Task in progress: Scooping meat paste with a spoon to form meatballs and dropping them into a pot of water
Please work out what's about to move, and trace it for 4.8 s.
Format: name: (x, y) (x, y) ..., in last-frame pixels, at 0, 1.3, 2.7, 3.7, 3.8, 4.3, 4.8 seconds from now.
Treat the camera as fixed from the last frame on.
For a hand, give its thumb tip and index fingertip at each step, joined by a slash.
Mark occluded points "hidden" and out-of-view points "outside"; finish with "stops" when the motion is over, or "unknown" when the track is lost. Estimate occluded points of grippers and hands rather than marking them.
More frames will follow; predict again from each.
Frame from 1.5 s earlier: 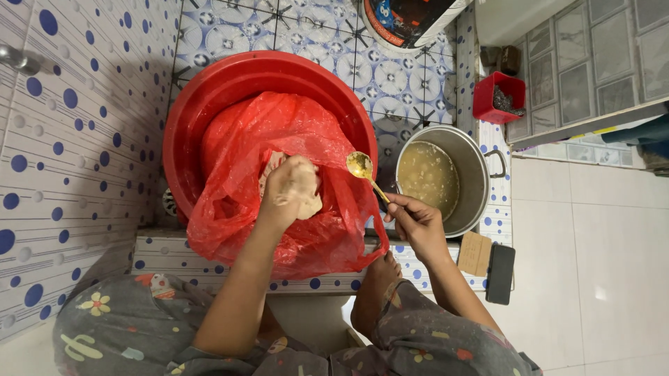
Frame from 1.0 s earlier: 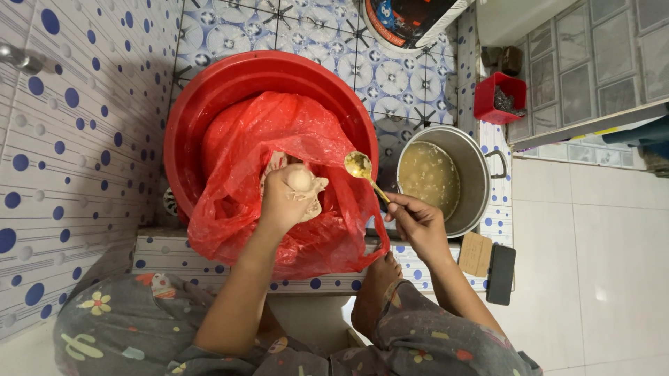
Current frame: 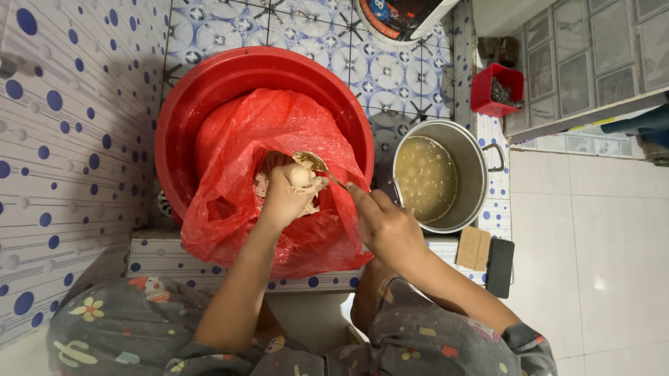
gold metal spoon: (325, 171) (415, 187) (432, 198) (438, 164) (433, 161) (423, 163) (420, 164)
handful of beige meat paste: (304, 190) (274, 178) (290, 185) (300, 186) (302, 187) (302, 188) (297, 193)
left hand: (321, 184)/(315, 187) (277, 195)/(276, 188) (306, 176)/(296, 177) (307, 170)/(306, 170) (316, 170)/(312, 169) (314, 177)/(309, 176) (312, 181)/(306, 184)
right hand: (365, 204)/(351, 193) (428, 199)/(424, 193) (444, 210)/(439, 208) (439, 191)/(438, 184) (436, 192)/(436, 184) (428, 195)/(427, 185) (426, 196)/(425, 186)

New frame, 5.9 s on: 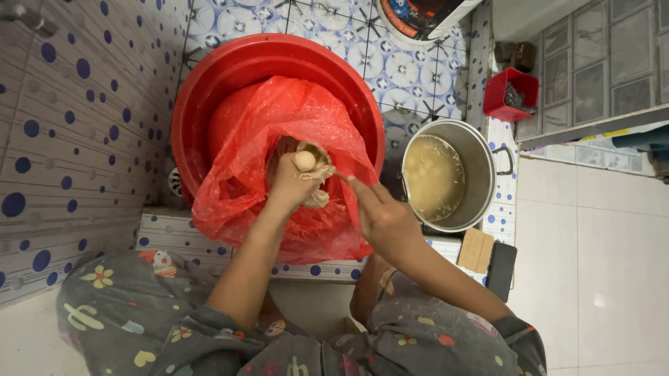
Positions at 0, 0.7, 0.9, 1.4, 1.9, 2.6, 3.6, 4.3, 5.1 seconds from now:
gold metal spoon: (327, 165) (421, 161) (434, 178) (429, 159) (353, 192) (360, 191) (361, 194) (369, 183) (356, 155)
handful of beige meat paste: (311, 179) (308, 174) (309, 173) (313, 173) (327, 169) (310, 165) (322, 173) (324, 173) (319, 175)
small beige meatball: (304, 161) (410, 142) (429, 166) hidden hidden hidden hidden hidden hidden
small beige meatball: hidden hidden hidden hidden hidden (301, 151) (319, 167) stops
left hand: (331, 175)/(326, 170) (322, 172)/(315, 174) (322, 171)/(314, 174) (326, 178)/(319, 171) (347, 171)/(349, 156) (321, 151)/(313, 159) (336, 165)/(339, 161) (343, 178)/(340, 167) (337, 186)/(339, 158)
right hand: (361, 200)/(346, 184) (432, 187)/(432, 178) (442, 200)/(441, 192) (439, 186)/(439, 178) (374, 209)/(365, 199) (383, 215)/(376, 204) (385, 218)/(378, 208) (392, 211)/(387, 199) (390, 192)/(377, 176)

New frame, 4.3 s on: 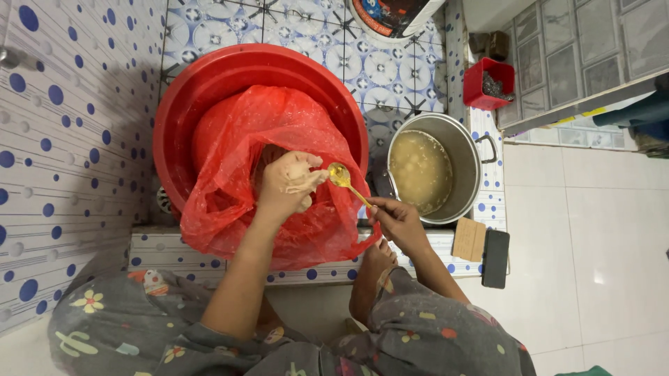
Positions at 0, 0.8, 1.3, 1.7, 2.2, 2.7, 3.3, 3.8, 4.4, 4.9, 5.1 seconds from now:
gold metal spoon: (349, 185) (328, 160) (311, 176) (350, 168) (425, 181) (368, 170) (336, 204) (350, 190) (350, 190) (352, 188) (352, 184)
small beige meatball: (298, 170) (293, 173) (293, 171) (335, 155) (413, 179) hidden hidden hidden hidden hidden hidden
left hand: (321, 183)/(316, 172) (315, 191)/(314, 164) (310, 181)/(303, 176) (307, 179)/(299, 180) (306, 180)/(300, 183) (306, 175)/(298, 173) (317, 163)/(315, 160) (308, 167)/(305, 168) (320, 179)/(312, 171) (327, 180)/(325, 165) (318, 172)/(311, 173)
right hand: (375, 210)/(369, 199) (365, 194)/(350, 179) (347, 205)/(334, 198) (379, 193)/(370, 184) (433, 198)/(431, 192) (392, 197)/(383, 183) (367, 217)/(357, 210) (377, 213)/(368, 203) (376, 211)/(369, 203) stops

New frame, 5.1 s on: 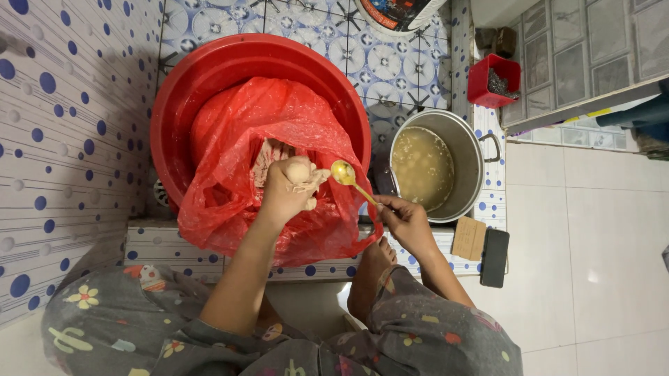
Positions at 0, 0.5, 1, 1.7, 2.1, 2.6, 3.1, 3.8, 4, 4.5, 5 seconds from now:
gold metal spoon: (353, 183) (362, 161) (320, 173) (417, 154) (427, 169) (341, 191) (333, 199) (350, 181) stops
handful of beige meat paste: (302, 181) (305, 180) (302, 182) (295, 175) (298, 176) (302, 175) (294, 166) (297, 169) (306, 172) (302, 173) (308, 175)
small beige meatball: (297, 171) (303, 171) (295, 168) (408, 137) hidden hidden hidden hidden hidden hidden hidden
left hand: (318, 171)/(311, 171) (332, 180)/(326, 164) (313, 189)/(313, 176) (303, 168)/(300, 175) (304, 169)/(299, 175) (323, 163)/(309, 165) (311, 160)/(306, 156) (320, 164)/(313, 154) (330, 172)/(320, 158) (322, 169)/(322, 170) (332, 178)/(319, 171)
right hand: (378, 207)/(371, 197) (389, 193)/(381, 181) (353, 203)/(340, 190) (426, 175)/(424, 168) (433, 188)/(431, 182) (368, 210)/(359, 201) (361, 216)/(351, 209) (373, 202)/(367, 194) stops

